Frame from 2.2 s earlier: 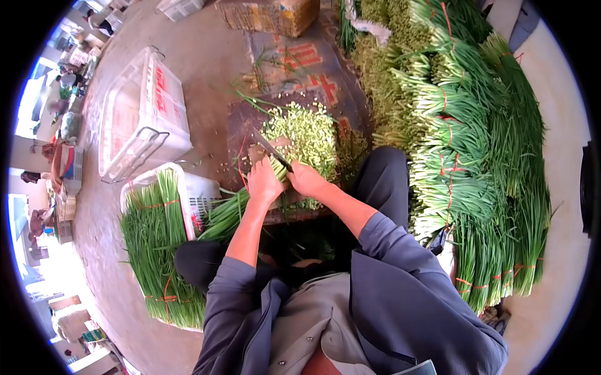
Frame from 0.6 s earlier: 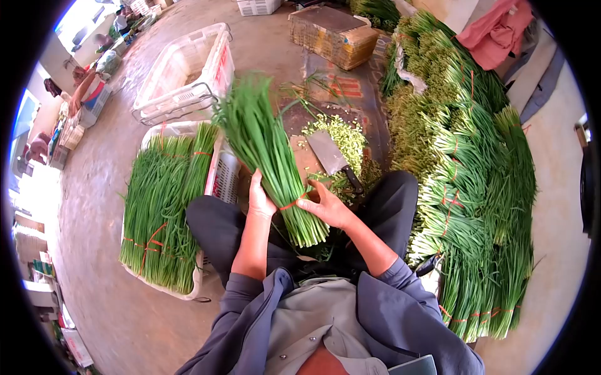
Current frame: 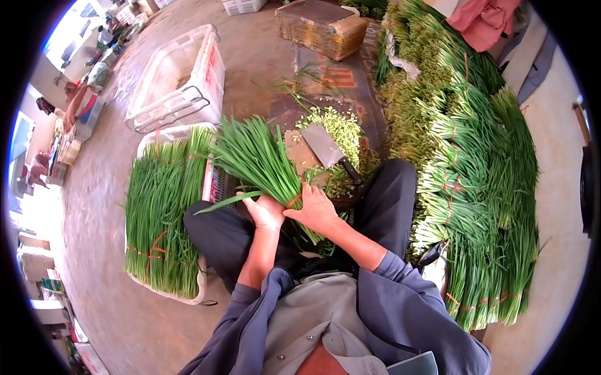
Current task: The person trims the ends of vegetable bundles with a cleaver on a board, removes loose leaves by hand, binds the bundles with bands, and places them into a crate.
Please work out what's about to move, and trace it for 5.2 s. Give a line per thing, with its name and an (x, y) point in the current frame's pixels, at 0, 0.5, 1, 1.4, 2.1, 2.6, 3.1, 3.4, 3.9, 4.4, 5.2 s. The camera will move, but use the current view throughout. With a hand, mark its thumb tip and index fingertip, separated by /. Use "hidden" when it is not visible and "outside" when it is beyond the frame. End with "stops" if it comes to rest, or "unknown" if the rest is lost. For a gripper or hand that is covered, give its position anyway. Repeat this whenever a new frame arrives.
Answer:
chive bundle with red band: (272, 178) (275, 178) (272, 172) (262, 173) (261, 173) (257, 170) (268, 166) (270, 165) (273, 163) (277, 165) (283, 165)
left hand: (236, 191)/(268, 172) (268, 177)/(283, 175) (256, 176)/(273, 169) (254, 175)/(267, 167) (253, 176)/(271, 169) (259, 174)/(260, 165) (267, 179)/(269, 170) (267, 180)/(269, 170) (271, 180)/(275, 172) (278, 184)/(281, 177) (280, 183)/(282, 175)
right hand: (287, 214)/(307, 185) (284, 213)/(303, 195) (308, 178)/(309, 183) (289, 208)/(288, 203) (292, 197)/(290, 183) (304, 265)/(297, 260) (270, 175)/(289, 153) (278, 170)/(288, 151) (280, 144)/(284, 131) (281, 143)/(282, 147) (280, 166)/(283, 158)

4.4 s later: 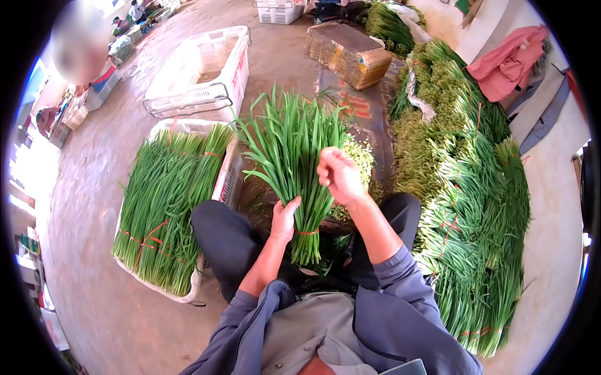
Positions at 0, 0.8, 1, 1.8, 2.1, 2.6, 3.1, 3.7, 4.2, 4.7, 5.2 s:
chive bundle with red band: (299, 180) (303, 181) (305, 182) (312, 181) (312, 181) (310, 183) (301, 187) (299, 185) (298, 184) (296, 184) (296, 190)
left hand: (296, 198)/(299, 192) (298, 198)/(300, 191) (297, 198)/(300, 192) (303, 204)/(306, 196) (304, 204)/(307, 198) (299, 197)/(300, 192) (284, 193)/(288, 190) (292, 195)/(294, 192) unknown
right hand: (312, 160)/(312, 164) (308, 182)/(312, 174) (313, 184)/(317, 177) (340, 158)/(338, 148) (339, 162)/(338, 162) (338, 245)/(331, 226) (317, 188)/(319, 182) (315, 177)/(316, 169) (325, 162)/(324, 155) (350, 190)/(344, 184) (299, 199)/(305, 184)

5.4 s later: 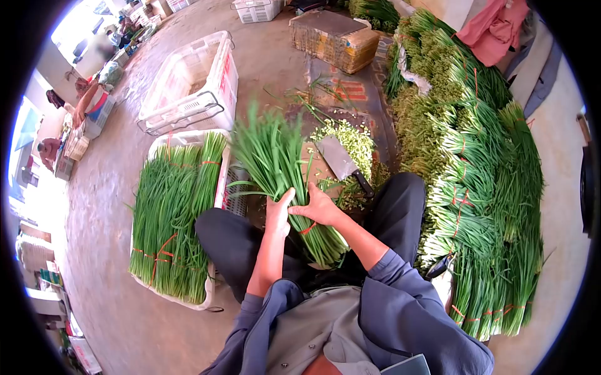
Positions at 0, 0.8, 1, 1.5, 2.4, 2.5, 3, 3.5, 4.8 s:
chive bundle with red band: (288, 186) (292, 180) (292, 176) (291, 178) (263, 176) (263, 175) (281, 182) (291, 180) (296, 181)
single long green chive leaf: hidden hidden hidden hidden (365, 270) (340, 271) stops
left hand: (289, 190)/(284, 182) (285, 190)/(284, 182) (290, 191)/(290, 183) (294, 191)/(294, 185) (247, 179)/(253, 171) (249, 179)/(253, 169) (273, 185)/(281, 178) (298, 195)/(294, 182) (288, 190)/(291, 182)
right hand: (288, 210)/(305, 184) (310, 172)/(326, 152) (282, 184)/(293, 178) (288, 180)/(290, 173) (340, 253)/(326, 238) (330, 230)/(323, 219) (299, 197)/(301, 188) (307, 172)/(308, 161) (294, 193)/(315, 168)

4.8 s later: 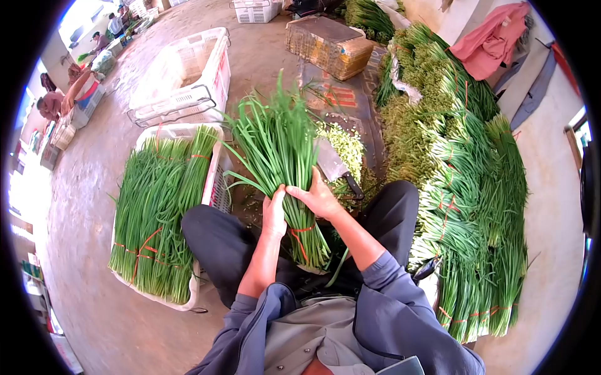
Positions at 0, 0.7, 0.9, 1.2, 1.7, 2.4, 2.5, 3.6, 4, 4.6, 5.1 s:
left hand: (281, 186)/(284, 179) (284, 189)/(284, 180) (274, 187)/(276, 180) (274, 187)/(275, 179) (279, 187)/(280, 179) (276, 188)/(278, 181) (277, 188)/(279, 181) (277, 187)/(280, 181) (276, 188)/(277, 183) (263, 185)/(269, 181) (259, 186)/(267, 181)
right hand: (289, 189)/(310, 166) (294, 174)/(304, 157) (301, 174)/(309, 159) (299, 174)/(308, 158) (277, 183)/(278, 175) (290, 190)/(292, 186) (293, 190)/(294, 187) (292, 176)/(291, 173) (366, 126)/(364, 126) (312, 198)/(316, 188) (307, 211)/(307, 206)

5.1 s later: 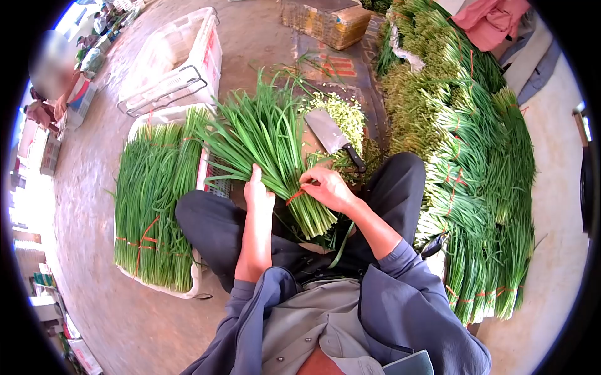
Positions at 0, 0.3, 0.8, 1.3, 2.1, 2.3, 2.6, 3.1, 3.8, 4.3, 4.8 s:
chive bundle with red band: (280, 163) (278, 164) (277, 162) (281, 165) (283, 157) (289, 164) (281, 165) (284, 161) (288, 152) (281, 161) (283, 173)
left hand: (254, 164)/(262, 158) (254, 165)/(262, 160) (252, 163)/(260, 156) (277, 165)/(271, 155) (268, 164)/(275, 153) (282, 168)/(275, 155) (284, 169)/(277, 159) (275, 166)/(275, 158) (291, 171)/(289, 162) (276, 164)/(278, 157) (252, 147)/(258, 143)
right hand: (305, 188)/(304, 182) (307, 175)/(306, 170) (331, 170)/(335, 159) (286, 204)/(303, 167) (292, 192)/(295, 161) (287, 197)/(300, 160) (286, 205)/(306, 158) (292, 167)/(306, 151) (279, 130)/(290, 126) (341, 125)/(352, 103) (292, 203)/(290, 180)

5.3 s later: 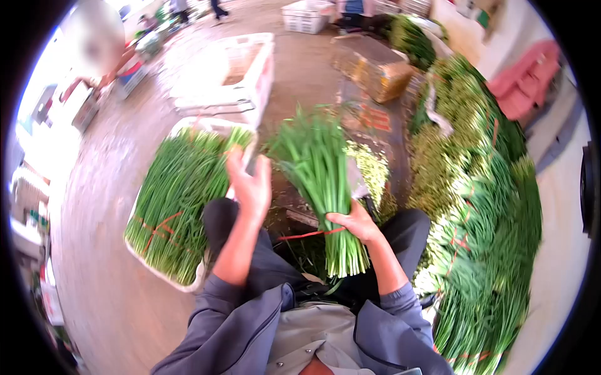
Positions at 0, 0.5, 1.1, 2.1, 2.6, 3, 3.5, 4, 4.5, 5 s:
steel cleaver with black handle: (358, 183) (358, 183) (358, 183) (358, 183) (358, 183) (358, 183) (358, 183) (358, 183) (357, 185) (391, 177)
chive bundle with red band: (328, 192) (301, 180) (167, 199) (217, 170) (238, 145) (234, 171) (219, 176) stops
chive bundle with red band: (451, 328) (451, 328) (451, 328) (451, 328) (451, 328) (437, 345) (448, 331) (459, 225) (309, 170) (299, 185)
left hand: (263, 159)/(238, 148) (285, 214)/(279, 195) (173, 191)/(166, 171) (219, 156)/(224, 151) (225, 154)/(225, 144) (230, 144)/(220, 127) (308, 166)/(295, 140) (372, 210)/(393, 169) (322, 180)/(324, 148) (323, 199)/(323, 161)
right hand: (329, 216)/(339, 195) (314, 182)/(312, 178) (251, 181)/(238, 208) (336, 242)/(325, 233) (453, 326)/(462, 323) (442, 358)/(458, 354) (434, 346)/(445, 344) (466, 231)/(452, 230) (366, 201)/(374, 196) (394, 213)/(400, 210)

